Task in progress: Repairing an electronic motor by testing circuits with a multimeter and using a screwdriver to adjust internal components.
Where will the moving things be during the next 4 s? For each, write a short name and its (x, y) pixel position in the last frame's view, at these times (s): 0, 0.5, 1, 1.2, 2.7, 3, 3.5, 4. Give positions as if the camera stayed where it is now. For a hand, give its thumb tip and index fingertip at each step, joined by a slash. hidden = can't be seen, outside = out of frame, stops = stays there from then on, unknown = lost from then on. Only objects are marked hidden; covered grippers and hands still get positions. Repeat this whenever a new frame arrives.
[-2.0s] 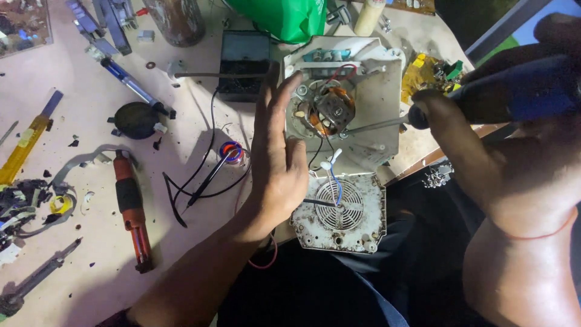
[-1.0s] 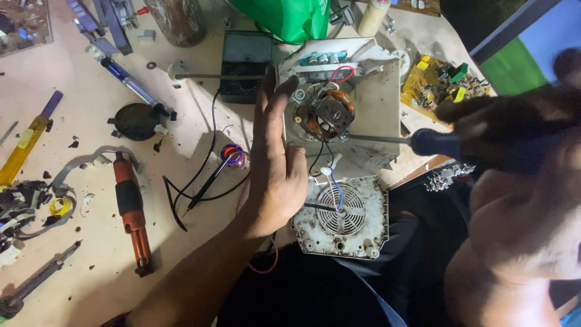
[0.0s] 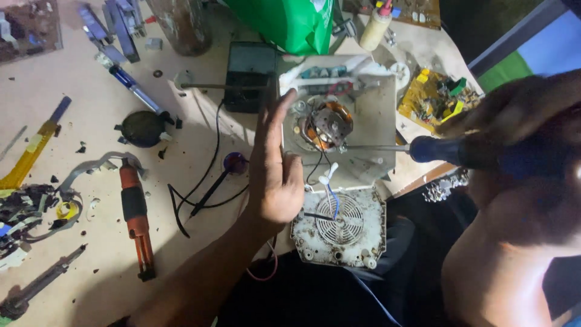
blue-handled long screwdriver: (463, 151) (459, 151) (438, 142) (436, 149) (453, 114) (450, 118) (453, 125) (450, 116)
right hand: (575, 165)/(520, 144) (504, 170)/(461, 136) (509, 195)/(511, 183) (559, 142)/(546, 166) (561, 87)/(515, 74) (496, 116)/(500, 63) (508, 143)/(506, 80) (485, 122)/(516, 71)

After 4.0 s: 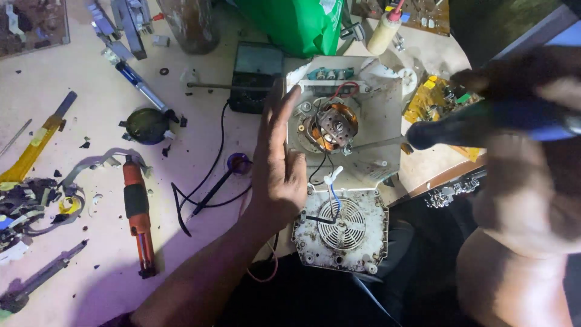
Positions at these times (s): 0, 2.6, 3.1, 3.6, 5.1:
blue-handled long screwdriver: (463, 127) (453, 123) (451, 121) (534, 40) hidden
right hand: (499, 134)/(535, 84) (463, 117)/(462, 115) (526, 106)/(519, 62) outside/(560, 61) (341, 167)/(360, 152)

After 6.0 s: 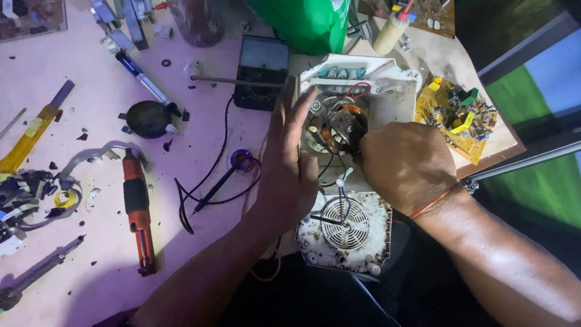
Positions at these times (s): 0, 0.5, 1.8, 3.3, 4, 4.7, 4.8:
white plastic housing with motor: (355, 119) (353, 118) (358, 120) (355, 127) (349, 131) stops
small amber-handled screwdriver: (418, 139) (418, 139) (418, 139) (492, 110) (367, 95) (342, 101) (339, 102)
left hand: (306, 157)/(315, 90) (307, 157)/(313, 88) (304, 147)/(314, 93) (308, 157)/(316, 99) (307, 162)/(315, 99) (305, 153)/(286, 91) (305, 158)/(290, 94)
right hand: (377, 153)/(386, 172) (348, 163)/(373, 159) (410, 77)/(405, 83) (560, 132)/(516, 120) (365, 110)/(383, 72) (364, 93)/(330, 79) (378, 98)/(338, 96)

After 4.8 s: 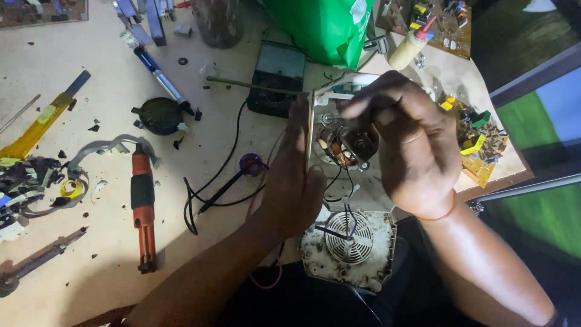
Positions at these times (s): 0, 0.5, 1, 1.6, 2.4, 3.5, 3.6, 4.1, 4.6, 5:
small amber-handled screwdriver: (356, 115) (344, 120) (343, 117) (343, 114) (338, 113) (345, 116) (345, 116) hidden hidden hidden
left hand: (316, 168)/(306, 103) (311, 171)/(303, 100) (315, 171)/(308, 107) (317, 168)/(311, 106) (317, 168)/(304, 103) (320, 175)/(310, 105) (317, 170)/(307, 104) (320, 172)/(312, 107) (322, 174)/(320, 110) (322, 173)/(317, 106)
right hand: (400, 117)/(357, 110) (375, 128)/(359, 149) (360, 122)/(345, 124) (379, 95)/(374, 102) (378, 104)/(376, 96) (384, 107)/(376, 96) (386, 104)/(383, 89) (369, 109)/(362, 97) (381, 115)/(376, 104) (386, 126)/(393, 129)

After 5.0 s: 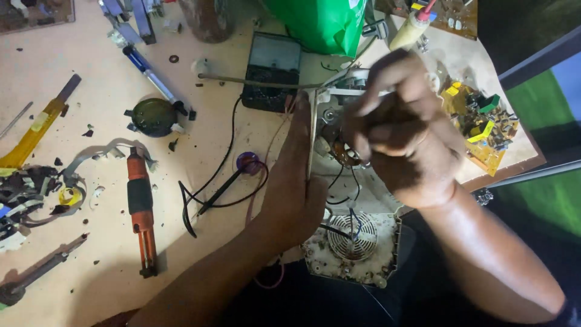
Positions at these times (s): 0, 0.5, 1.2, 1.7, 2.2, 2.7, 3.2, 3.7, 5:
left hand: (317, 174)/(308, 103) (317, 178)/(310, 104) (316, 174)/(306, 101) (319, 170)/(308, 105) (318, 170)/(305, 109) (312, 166)/(303, 102) (307, 175)/(311, 96) (305, 171)/(313, 95) (309, 169)/(316, 97)
right hand: (380, 126)/(387, 129) (377, 122)/(378, 102) (377, 133)/(355, 124) (365, 131)/(337, 102) (344, 121)/(384, 95) (349, 124)/(357, 96) (437, 99)/(439, 82) (399, 158)/(407, 150) (577, 145)/(526, 108)

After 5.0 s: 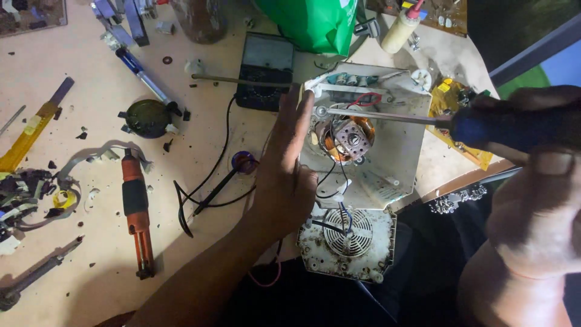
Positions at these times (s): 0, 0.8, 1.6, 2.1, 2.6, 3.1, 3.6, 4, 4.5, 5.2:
blue-handled long screwdriver: (477, 126) (463, 116) (446, 130) (435, 120) (418, 116) (419, 109) (375, 122) (378, 112) (391, 106) (433, 88)
left hand: (307, 167)/(312, 96) (308, 166)/(312, 95) (310, 167)/(312, 96) (309, 167)/(308, 101) (306, 165)/(291, 94) (309, 165)/(292, 101) (308, 165)/(291, 98) (307, 166)/(296, 97) stops
right hand: (569, 139)/(519, 103) (504, 123)/(502, 101) (484, 157)/(490, 101) (450, 137)/(470, 94) (540, 111)/(522, 101) (520, 157)/(500, 147) (518, 157)/(495, 146) (502, 144)/(478, 132) unknown

